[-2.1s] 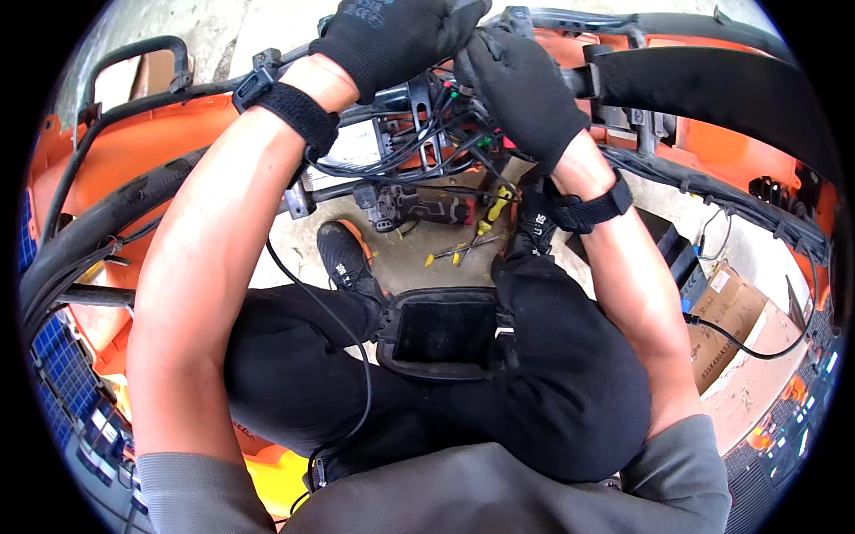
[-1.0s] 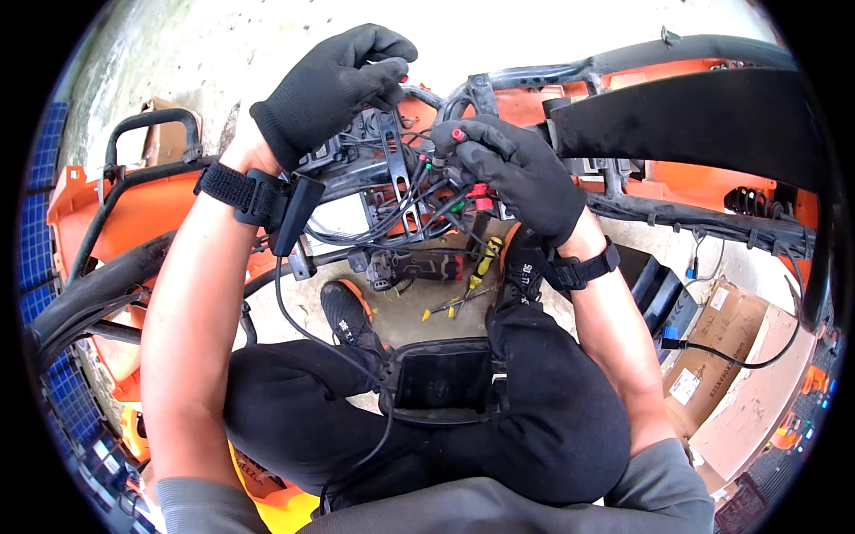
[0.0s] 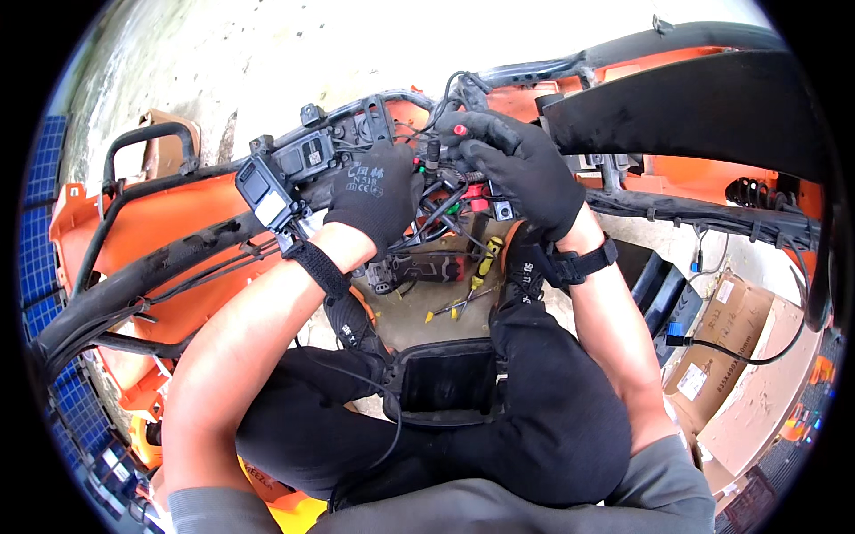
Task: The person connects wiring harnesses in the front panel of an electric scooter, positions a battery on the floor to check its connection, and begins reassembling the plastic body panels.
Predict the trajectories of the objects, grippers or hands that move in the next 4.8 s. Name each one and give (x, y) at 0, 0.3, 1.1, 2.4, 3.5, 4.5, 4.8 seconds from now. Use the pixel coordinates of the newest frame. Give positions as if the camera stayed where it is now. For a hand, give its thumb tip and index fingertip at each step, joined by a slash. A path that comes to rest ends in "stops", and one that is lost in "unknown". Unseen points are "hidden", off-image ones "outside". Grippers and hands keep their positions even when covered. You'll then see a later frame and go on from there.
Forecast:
black cable with red plug: (460, 131) (448, 138) (451, 134) hidden (466, 179) hidden hidden
black cable with red connector: (414, 162) (410, 159) (320, 146) (340, 160) (366, 159) (392, 175) (392, 181)
left hand: (412, 175)/(403, 167) (408, 173)/(401, 167) (327, 158)/(347, 146) (346, 186)/(365, 188) (371, 187)/(389, 177) (383, 204)/(397, 189) (384, 201)/(392, 188)
right hand: (469, 149)/(450, 124) (465, 154)/(441, 133) (462, 160)/(442, 140) (352, 169)/(338, 146) (444, 116)/(434, 109) (428, 139)/(396, 129) (422, 142)/(398, 132)

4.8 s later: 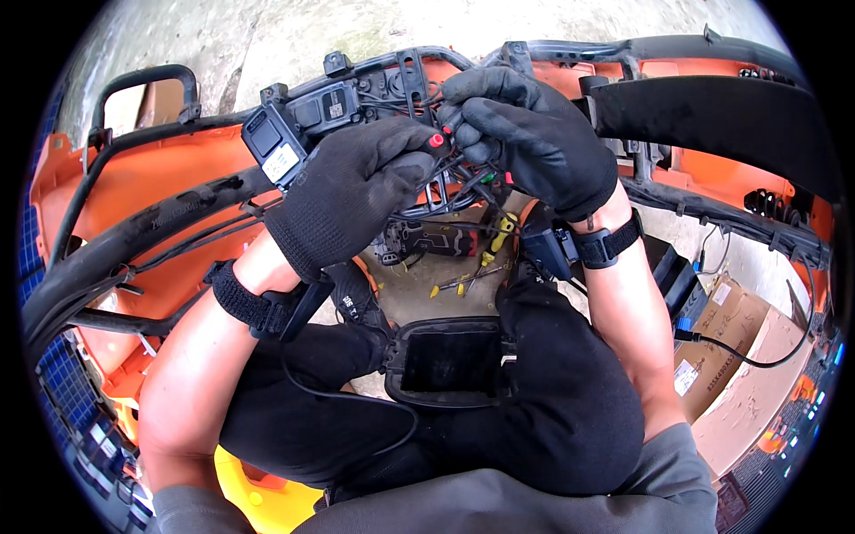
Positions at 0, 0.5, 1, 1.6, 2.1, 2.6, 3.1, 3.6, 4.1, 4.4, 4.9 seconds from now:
black cable with red connector: (436, 140) (440, 138) (437, 136) (442, 144) (438, 149) (437, 153) (437, 155) (429, 160) (444, 148) stops
thin black cable with red socket: (448, 131) (453, 129) (448, 126) (451, 137) (448, 144) (448, 148) (447, 150) (442, 155) (455, 143) stops
left hand: (427, 160)/(433, 148) (427, 167)/(432, 144) (428, 159)/(431, 145) (429, 162)/(426, 168) (426, 164)/(421, 172) (422, 168)/(414, 174) (423, 169)/(415, 179) (420, 169)/(414, 192) (426, 167)/(426, 173) (424, 170)/(437, 159) (423, 168)/(436, 155)
right hand: (478, 101)/(446, 88) (481, 109)/(456, 98) (476, 109)/(452, 98) (470, 131)/(452, 116) (465, 141)/(452, 129) (467, 149)/(454, 137) (461, 148)/(451, 136) (459, 153)/(448, 139) (473, 135)/(447, 131) stops

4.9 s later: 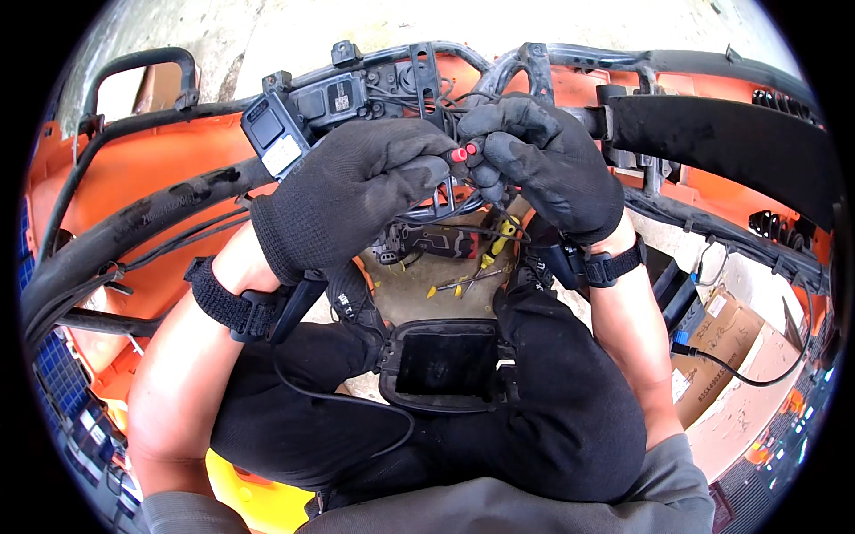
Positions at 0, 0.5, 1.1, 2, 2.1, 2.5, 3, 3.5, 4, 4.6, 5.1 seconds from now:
left hand: (436, 172)/(448, 158) (434, 173)/(445, 159) (433, 172)/(440, 163) (444, 179)/(436, 180) (445, 178)/(437, 182) (445, 173)/(447, 166) (431, 178)/(441, 170) (430, 178)/(427, 167) (432, 174)/(433, 166) stops
right hand: (488, 138)/(460, 127) (490, 137)/(463, 125) (490, 146)/(468, 126) (489, 158)/(465, 133) (492, 155)/(465, 133) (490, 150)/(470, 136) (489, 150)/(472, 133) (485, 147)/(473, 143) (482, 153)/(467, 143) (477, 149)/(459, 131) (478, 138)/(456, 126)

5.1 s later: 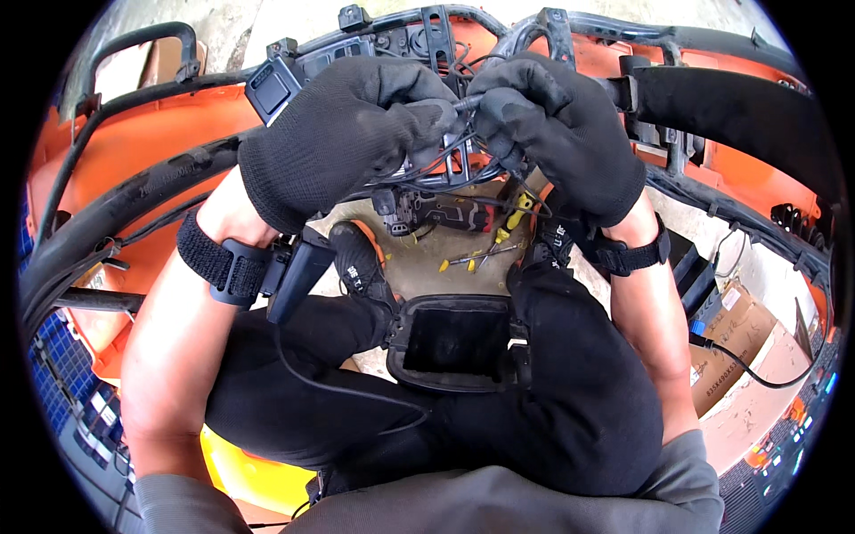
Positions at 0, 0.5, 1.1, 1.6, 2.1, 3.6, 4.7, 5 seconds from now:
black cable with red plug: hidden (557, 111) (555, 115) (582, 45) outside outside stops
black cable with red connector: (457, 107) (410, 38) (318, 45) (354, 54) hidden hidden hidden hidden
thin black cable with red socket: (472, 101) (422, 28) (336, 36) (366, 55) hidden hidden hidden hidden
black cable with green connector: hidden (484, 99) (484, 99) (484, 99) (484, 99) (471, 66) (436, 53) (432, 46)
left hand: (451, 119)/(448, 127) (419, 65)/(433, 77) (331, 75)/(322, 35) (359, 76)/(351, 70) (412, 83)/(404, 75) (435, 136)/(437, 133) (425, 110)/(433, 117) (421, 109)/(434, 111)
right hand: (495, 98)/(472, 87) (576, 70)/(551, 55) (558, 140)/(557, 129) (575, 60)/(561, 55) outside (547, 128)/(532, 101) (488, 144)/(484, 127) (495, 145)/(495, 132)

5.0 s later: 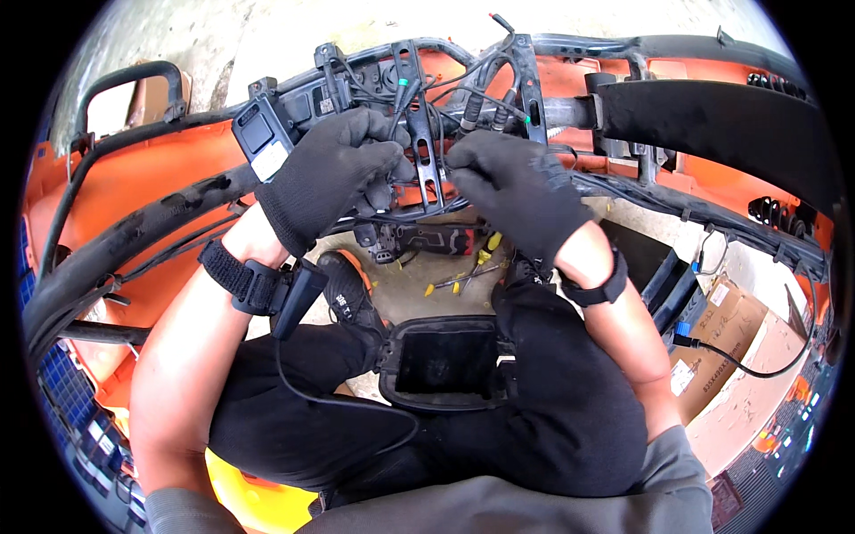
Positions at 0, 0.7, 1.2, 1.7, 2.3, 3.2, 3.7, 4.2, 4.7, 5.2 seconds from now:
black cable with green connector: (402, 83) (423, 95) (421, 108) (459, 129) (436, 100) (400, 73) (430, 117) (440, 142) (434, 138) (441, 176)
black cable with black connector: (414, 88) (437, 103) (436, 118) (471, 145) (446, 118) (415, 86) (417, 121) (426, 143) (422, 138) (428, 171)
thin black cable with blue connector: hidden hidden hidden hidden (518, 149) (517, 144) (497, 150) (500, 158) (514, 154) hidden
left hand: (395, 146)/(407, 146) (391, 162)/(413, 156) (414, 181)/(423, 178) (430, 196)/(448, 180) (426, 168)/(442, 157) (403, 133)/(415, 129) (408, 162)/(434, 154) (417, 183)/(439, 176) (417, 181)/(432, 172) (421, 210)/(438, 194)
right hand: (467, 174)/(466, 161) (497, 219)/(510, 203) (488, 214)/(480, 205) (491, 214)/(473, 203) (520, 171)/(515, 149) (520, 122)/(492, 115) (504, 144)/(472, 133) (512, 132)/(476, 124) (525, 137)/(498, 118) (461, 155)/(463, 126)

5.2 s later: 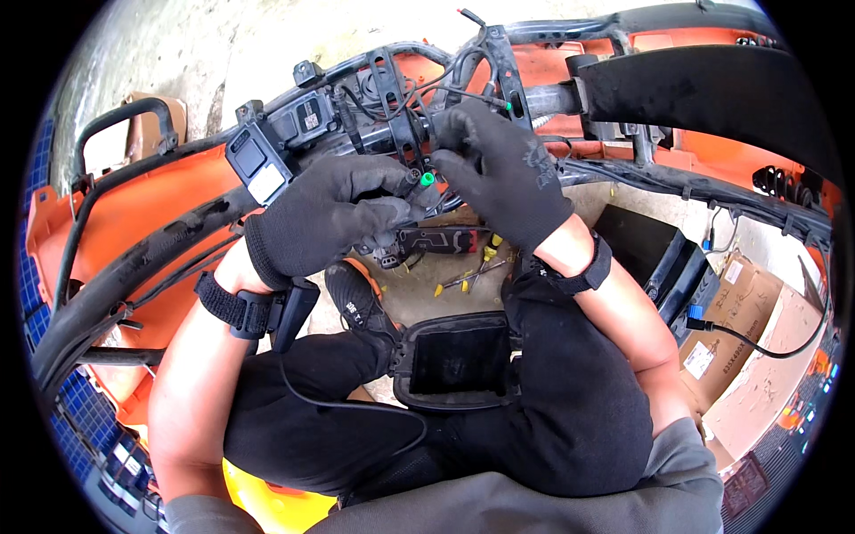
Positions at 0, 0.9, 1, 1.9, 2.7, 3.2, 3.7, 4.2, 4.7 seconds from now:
black cable with green connector: (427, 179) (431, 183) (432, 183) (459, 274) (459, 273) hidden hidden hidden hidden
black cable with black connector: (413, 176) (417, 181) (418, 181) (238, 95) (253, 122) (247, 151) (214, 184) (169, 184) (177, 171)
black display module with white label: (258, 166) (258, 166) (258, 166) (258, 166) (258, 166) (258, 166) (263, 185) (256, 154) (253, 161)
left hand: (408, 216)/(426, 198) (406, 216)/(421, 206) (406, 215)/(421, 205) (253, 105)/(276, 75) (254, 92)/(290, 89) (251, 149)/(267, 114) (209, 123)/(226, 127) (115, 112)/(158, 103) (124, 111)/(161, 102)
right hand: (447, 156)/(445, 127) (452, 199)/(446, 162) (447, 202)/(441, 166) (466, 279)/(472, 264) (465, 277)/(475, 262) (380, 173)/(388, 159) (318, 143)/(323, 140) (332, 166)/(328, 160) (340, 160)/(329, 156)

